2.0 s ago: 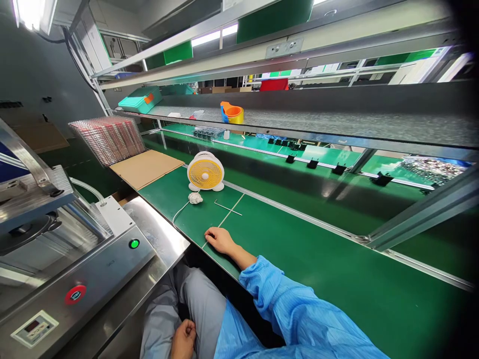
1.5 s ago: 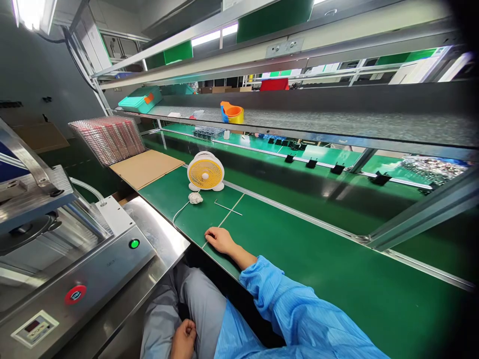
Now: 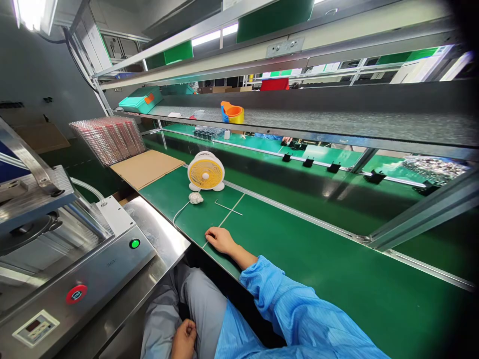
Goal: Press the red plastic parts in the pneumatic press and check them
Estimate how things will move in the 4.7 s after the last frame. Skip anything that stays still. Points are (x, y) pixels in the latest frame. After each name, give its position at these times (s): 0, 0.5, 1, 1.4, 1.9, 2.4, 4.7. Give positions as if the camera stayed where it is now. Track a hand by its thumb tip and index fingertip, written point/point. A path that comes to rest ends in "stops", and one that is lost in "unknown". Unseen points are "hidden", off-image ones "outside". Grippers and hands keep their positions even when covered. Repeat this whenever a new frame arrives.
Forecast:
red plastic part with metal pin: hidden hidden hidden hidden (424, 348) (424, 348) (227, 241)
left hand: (196, 328)/(195, 331) (196, 328)/(195, 332) (195, 329)/(195, 331) (196, 329)/(195, 332) (195, 329)/(195, 332) (196, 328)/(195, 332) (192, 324)/(196, 318)
right hand: (208, 236)/(205, 238) (208, 237)/(205, 238) (208, 237)/(205, 238) (208, 237)/(206, 238) (208, 237)/(206, 238) (207, 236)/(206, 238) (223, 239)/(225, 225)

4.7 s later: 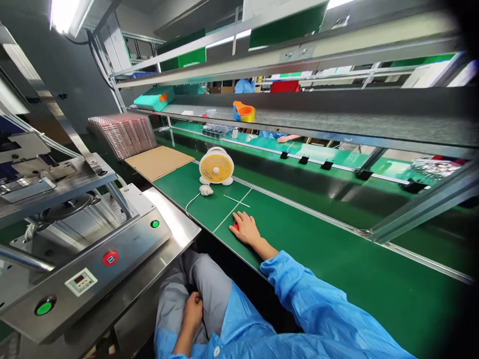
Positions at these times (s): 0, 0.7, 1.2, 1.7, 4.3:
red plastic part with metal pin: (237, 226) (235, 227) (229, 229) (222, 244) (36, 181)
left hand: (201, 300)/(204, 295) (203, 299)/(204, 297) (211, 261)/(209, 256) (223, 251)/(221, 239) (33, 183)/(34, 180)
right hand: (231, 226)/(234, 214) (233, 232)/(235, 227) (230, 238)/(229, 230) (225, 255)/(219, 246) (220, 272)/(215, 265)

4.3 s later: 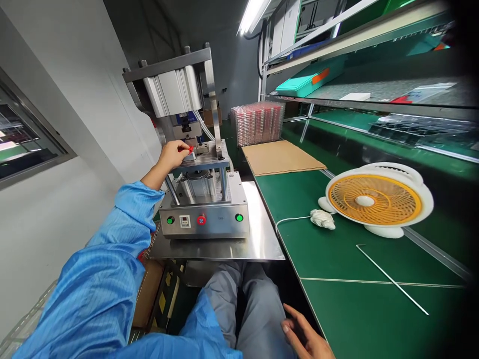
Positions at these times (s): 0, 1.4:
left hand: (188, 151)/(189, 150) (167, 216)/(160, 213)
right hand: (285, 324)/(282, 306) (252, 230)/(259, 223)

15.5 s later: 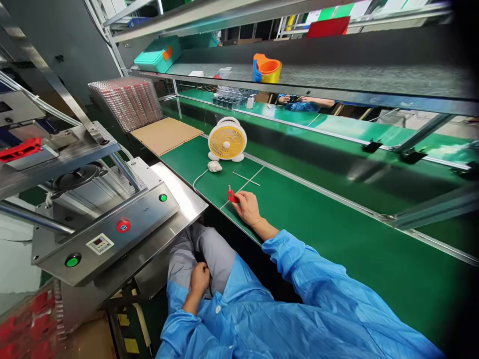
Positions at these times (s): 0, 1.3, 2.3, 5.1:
red plastic part with metal pin: (21, 151) (21, 151) (35, 149) hidden
red plastic part with metal pin: (232, 196) (219, 221) (238, 200) hidden
right hand: (233, 202)/(233, 196) (222, 227)/(219, 220) (238, 203)/(238, 199) unknown

